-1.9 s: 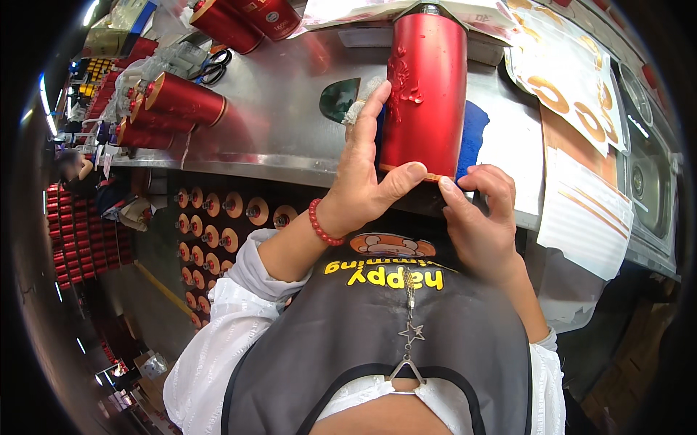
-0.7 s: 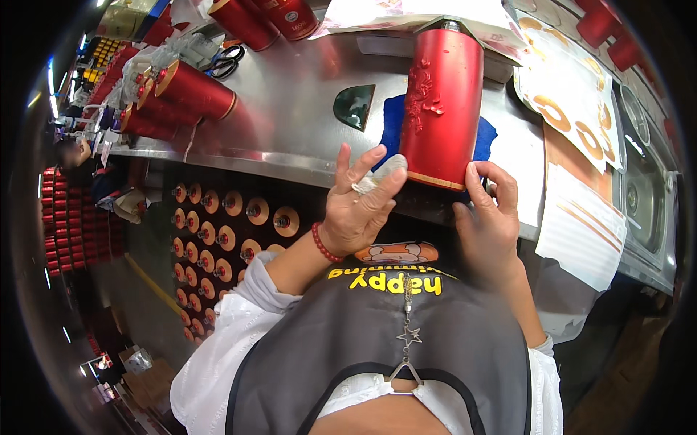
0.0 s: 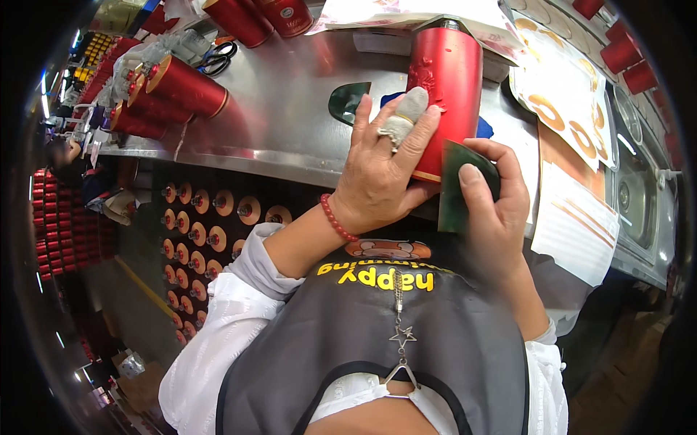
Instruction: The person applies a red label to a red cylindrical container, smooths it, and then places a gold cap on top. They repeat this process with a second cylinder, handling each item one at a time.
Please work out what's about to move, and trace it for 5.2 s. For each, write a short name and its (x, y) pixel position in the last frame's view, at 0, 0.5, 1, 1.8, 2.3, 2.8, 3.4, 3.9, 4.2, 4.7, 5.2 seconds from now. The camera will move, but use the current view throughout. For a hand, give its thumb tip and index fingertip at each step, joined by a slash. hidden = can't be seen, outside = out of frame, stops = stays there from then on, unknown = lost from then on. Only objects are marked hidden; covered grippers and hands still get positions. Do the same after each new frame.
red bottle with gold trim: (443, 100) (436, 103) (444, 104) (441, 123) (227, 62) (217, 79) (220, 61) stops
dark green scraper card: (464, 187) (462, 196) (464, 198) hidden hidden hidden hidden outside (317, 3) hidden hidden
red bottle: hidden hidden hidden hidden hidden (607, 43) outside (337, 39) (297, 101) (319, 76) (333, 69)
left hand: (436, 184)/(433, 112) (423, 182)/(404, 118) (434, 183)/(421, 114) (419, 24)/(433, 34) (185, 41)/(182, 44) (165, 68)/(152, 70) (58, 101)/(126, 147) (64, 364)/(134, 415) (84, 371)/(137, 404) (85, 398)/(119, 418) (332, 50)/(332, 29)
right hand: (469, 169)/(469, 149) (471, 176)/(470, 161) (474, 180)/(473, 165) (443, 193)/(465, 139) (575, 46)/(563, 32) unknown

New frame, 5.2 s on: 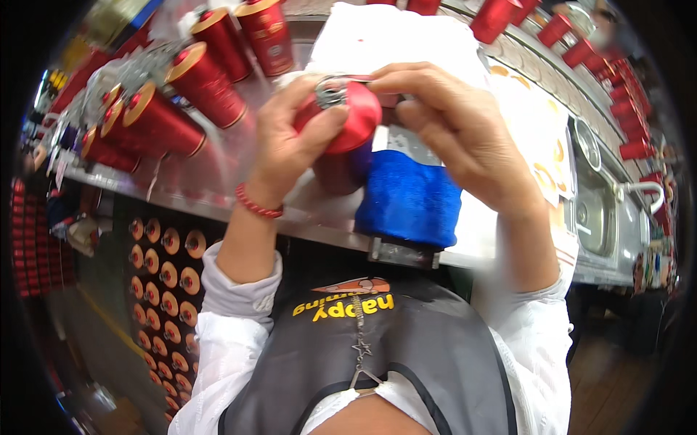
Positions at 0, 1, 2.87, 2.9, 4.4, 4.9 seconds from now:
dark green scraper card: hidden hidden (446, 153) (432, 163) hidden hidden
red bottle: (341, 133) (329, 166) (334, 175) (334, 176) (334, 159) (327, 156)
gold ring decal: hidden (557, 168) (378, 86) (361, 101) (349, 150) (348, 150)
left hand: (345, 114)/(342, 89) (258, 174)/(291, 123) (276, 133)/(335, 108) (278, 136)/(333, 107) (307, 155)/(302, 142) (317, 162)/(295, 116)
right hand: (418, 96)/(395, 80) (559, 161)/(547, 143) (449, 74)/(421, 77) (435, 87)/(414, 97) (383, 131)/(384, 138) (385, 127)/(381, 121)

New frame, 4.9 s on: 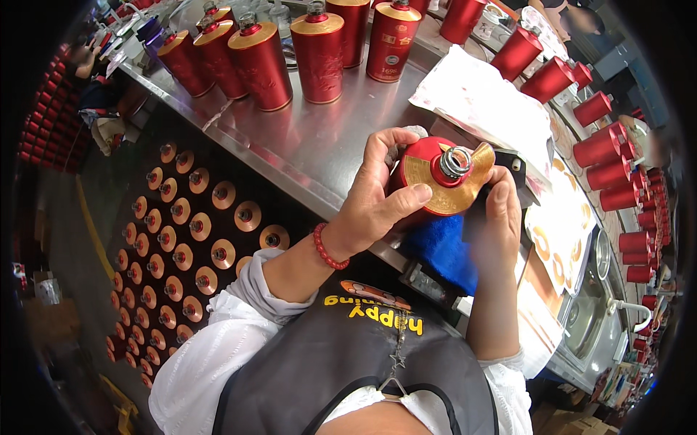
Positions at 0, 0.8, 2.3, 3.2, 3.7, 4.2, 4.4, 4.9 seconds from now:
red bottle: (430, 185) (430, 185) (429, 185) (427, 177) (427, 177) (434, 172) (434, 169) (428, 169)
gold ring decal: (446, 187) (444, 187) (438, 189) (433, 179) (434, 171) (444, 172) (442, 168) (444, 163)
left hand: (423, 187)/(414, 136) (423, 190)/(413, 133) (420, 244)/(429, 227) (425, 223)/(427, 218) (417, 220)/(409, 206) (431, 180)/(410, 134) (429, 174)/(412, 131) (411, 132)/(421, 116)
right hand: (482, 183)/(477, 176) (464, 185)/(468, 165) (445, 198)/(459, 169) (449, 191)/(457, 162) (447, 192)/(472, 140) (460, 176)/(462, 153) (463, 169)/(456, 149) (465, 165)/(455, 147)

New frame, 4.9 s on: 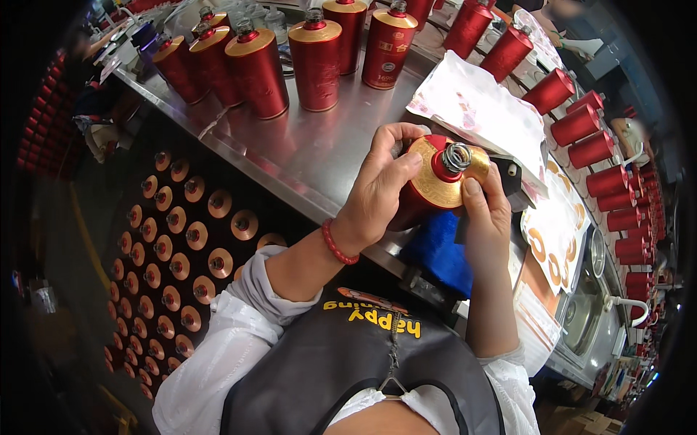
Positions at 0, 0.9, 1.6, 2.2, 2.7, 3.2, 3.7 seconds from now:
left hand: (412, 150)/(422, 131) (424, 135)/(442, 138) (428, 132)/(446, 139) (435, 189)/(418, 137) (428, 191)/(422, 138) (429, 223)/(429, 204) (431, 225)/(420, 183)
right hand: (465, 180)/(455, 161) (465, 182)/(455, 162) (465, 181)/(456, 162) (462, 178)/(462, 159) (463, 183)/(463, 172) (452, 190)/(460, 169) (453, 194)/(462, 168)

